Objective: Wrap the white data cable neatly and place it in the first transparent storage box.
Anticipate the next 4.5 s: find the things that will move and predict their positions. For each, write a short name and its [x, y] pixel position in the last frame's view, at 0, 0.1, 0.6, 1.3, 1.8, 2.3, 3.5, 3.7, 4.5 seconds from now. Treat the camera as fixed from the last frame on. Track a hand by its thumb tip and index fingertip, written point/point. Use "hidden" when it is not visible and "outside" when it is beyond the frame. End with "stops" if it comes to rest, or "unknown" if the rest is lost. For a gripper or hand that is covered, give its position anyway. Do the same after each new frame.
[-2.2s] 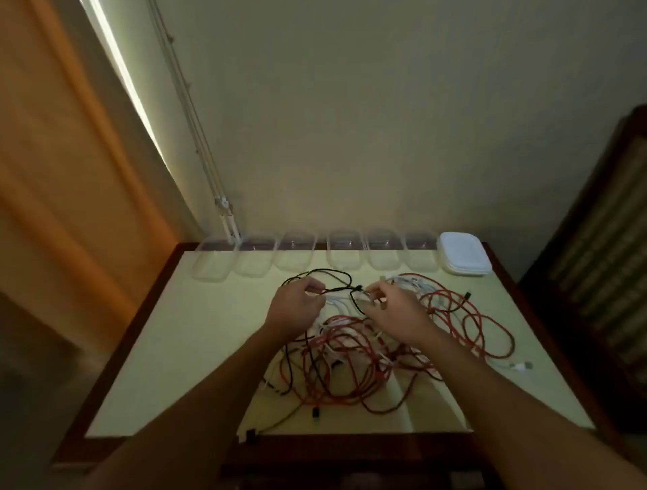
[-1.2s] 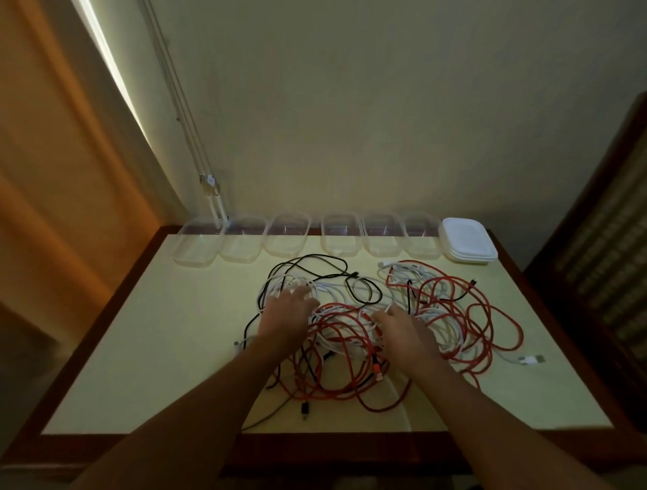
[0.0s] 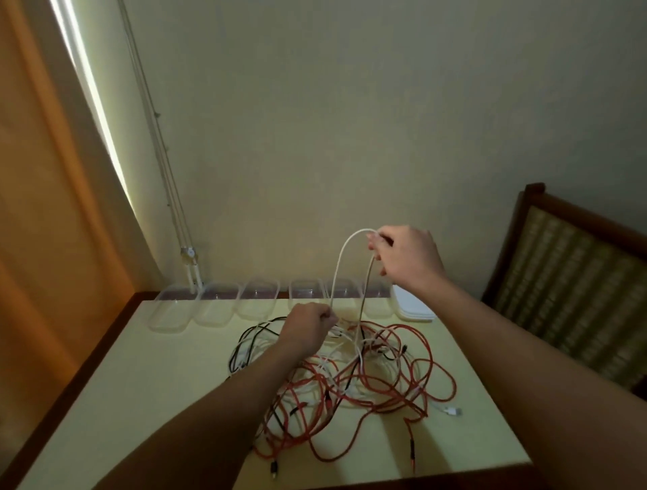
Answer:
white data cable: [356, 234] [356, 231] [355, 226] [375, 246] [360, 315] [365, 268] [357, 255] [365, 262] [353, 248]
tangle of red, black and white cables: [344, 384] [333, 390] [333, 390] [344, 389] [353, 397] [329, 387] [344, 386] [344, 386] [332, 384]
left hand: [335, 318]/[333, 324] [329, 303]/[328, 313] [320, 195]/[329, 208] [363, 327]/[348, 317] [366, 297]/[361, 311] [366, 254]/[363, 267] [338, 275]/[339, 288] [351, 312]/[359, 310] [356, 231]/[361, 236]
right hand: [371, 232]/[371, 250] [378, 235]/[376, 253] [363, 313]/[373, 329] [383, 267]/[379, 283] [372, 319]/[374, 324] [345, 340]/[362, 324] [369, 270]/[367, 291] [376, 250]/[370, 265] [345, 308]/[343, 319]

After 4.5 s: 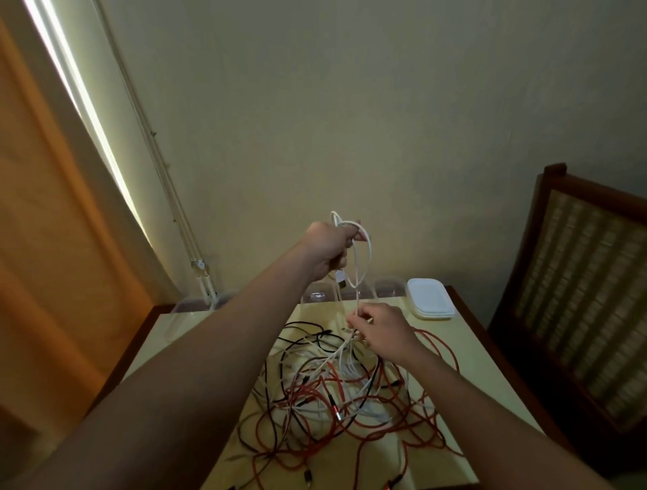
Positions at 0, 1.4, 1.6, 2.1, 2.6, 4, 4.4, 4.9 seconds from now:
white data cable: [356, 253] [357, 267] [357, 277] [348, 295] [328, 372] outside outside [204, 479]
tangle of red, black and white cables: [344, 394] [332, 402] stops
left hand: [357, 234]/[363, 240] [371, 236]/[371, 250] [367, 253]/[365, 267] [330, 283]/[343, 299] [216, 338]/[247, 310] outside outside/[300, 453] [81, 480]/[136, 380]
right hand: [352, 315]/[351, 326] [369, 300]/[361, 307] [392, 278]/[382, 291] [361, 297]/[344, 311] [403, 443]/[402, 455] outside outside outside

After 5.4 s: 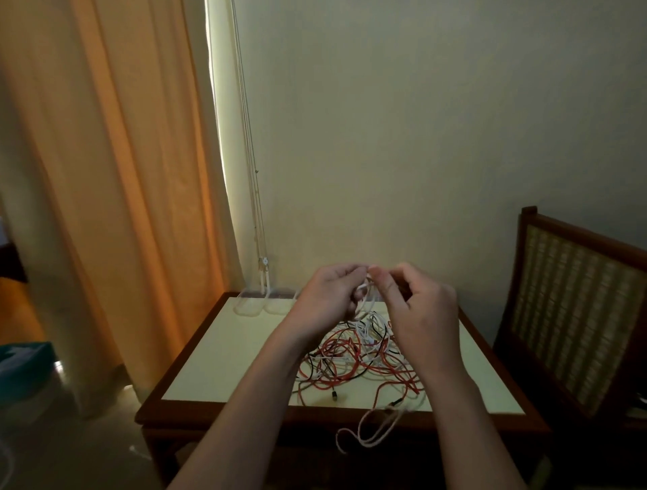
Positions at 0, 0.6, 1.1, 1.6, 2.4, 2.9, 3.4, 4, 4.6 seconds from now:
white data cable: [369, 288] [375, 272] [356, 271] [306, 256] [370, 297] [373, 294] [336, 263] [330, 273] [373, 300]
left hand: [363, 269]/[380, 274] [369, 253]/[389, 260] [331, 249]/[350, 248] [280, 252]/[287, 239] [365, 264]/[382, 270] [374, 258]/[387, 268] [311, 242]/[327, 237] [305, 241]/[313, 227] [380, 268]/[389, 275]
right hand: [377, 267]/[383, 290] [392, 258]/[367, 264] [388, 266]/[385, 292] [395, 286]/[397, 297] [373, 272]/[379, 293] [391, 261]/[371, 286] [396, 268]/[390, 300] [377, 291]/[378, 311] [387, 268]/[384, 288]

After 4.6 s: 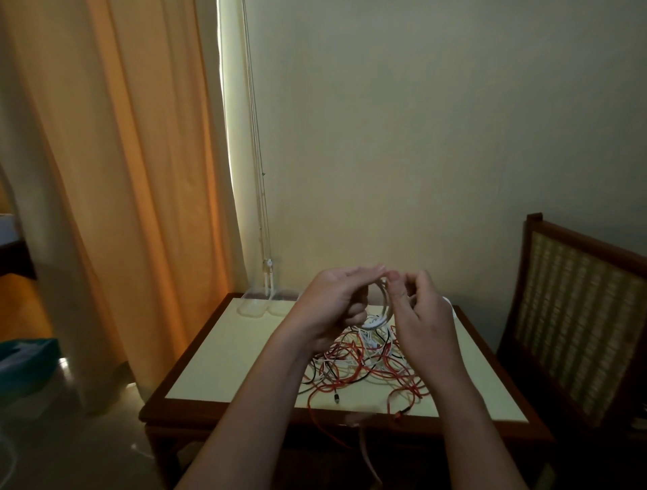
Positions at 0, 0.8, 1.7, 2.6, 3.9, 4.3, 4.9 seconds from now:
white data cable: [378, 303] [377, 293] [334, 281] [381, 299] [330, 278] [374, 319] [376, 324]
left hand: [385, 271]/[395, 278] [373, 263]/[386, 266] [325, 248]/[331, 229] [380, 262]/[389, 274] [317, 250]/[324, 236] [371, 289]/[387, 292] [379, 285]/[388, 292]
right hand: [393, 271]/[389, 291] [393, 269]/[375, 297] [382, 286]/[384, 304] [400, 267]/[372, 270] [391, 291]/[389, 314] [395, 276]/[392, 298] [391, 280]/[380, 309]

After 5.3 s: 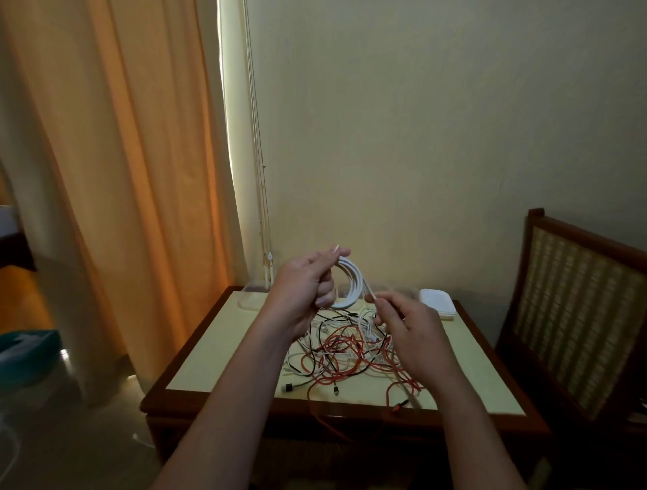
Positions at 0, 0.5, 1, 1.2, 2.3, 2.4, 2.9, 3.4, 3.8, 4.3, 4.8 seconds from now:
white data cable: [348, 283] [348, 280] [329, 269] [321, 273] [370, 314] [373, 316] [382, 318] [382, 316] [373, 305] [352, 311] [372, 310]
left hand: [339, 251]/[351, 257] [336, 246]/[350, 249] [310, 247]/[325, 240] [306, 253]/[313, 244] [367, 280]/[380, 287] [373, 286]/[383, 290] [378, 288]/[395, 289] [374, 282]/[391, 281] [373, 279]/[382, 287] [345, 268]/[361, 288] [375, 276]/[383, 288]
right hand: [380, 299]/[364, 295] [364, 327]/[357, 324] [377, 321]/[370, 321] [380, 321]/[373, 329] [391, 310]/[378, 287] [392, 308]/[381, 287] [385, 295]/[383, 292] [379, 313]/[368, 306] [358, 325]/[357, 309] [378, 314]/[364, 319] [406, 298]/[398, 294]

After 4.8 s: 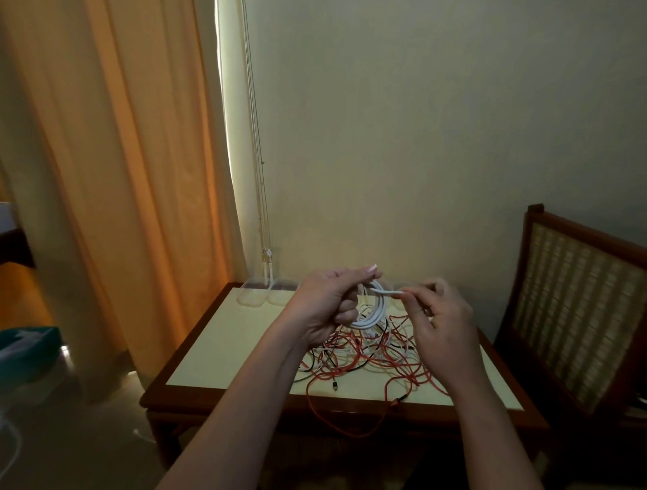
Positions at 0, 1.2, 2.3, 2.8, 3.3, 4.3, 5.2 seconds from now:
white data cable: [370, 305] [372, 301] [360, 305] [340, 271] [304, 261] [256, 283] [251, 293]
left hand: [373, 271]/[381, 283] [376, 266]/[379, 276] [362, 261]/[372, 272] [334, 257]/[340, 257] [290, 252]/[294, 260] [253, 315]/[238, 304] [257, 314]/[236, 294]
right hand: [404, 293]/[396, 290] [378, 305]/[366, 300] [370, 305]/[355, 298] [357, 268]/[349, 271] [315, 261]/[309, 261] [263, 276]/[262, 280] [257, 284]/[258, 283]

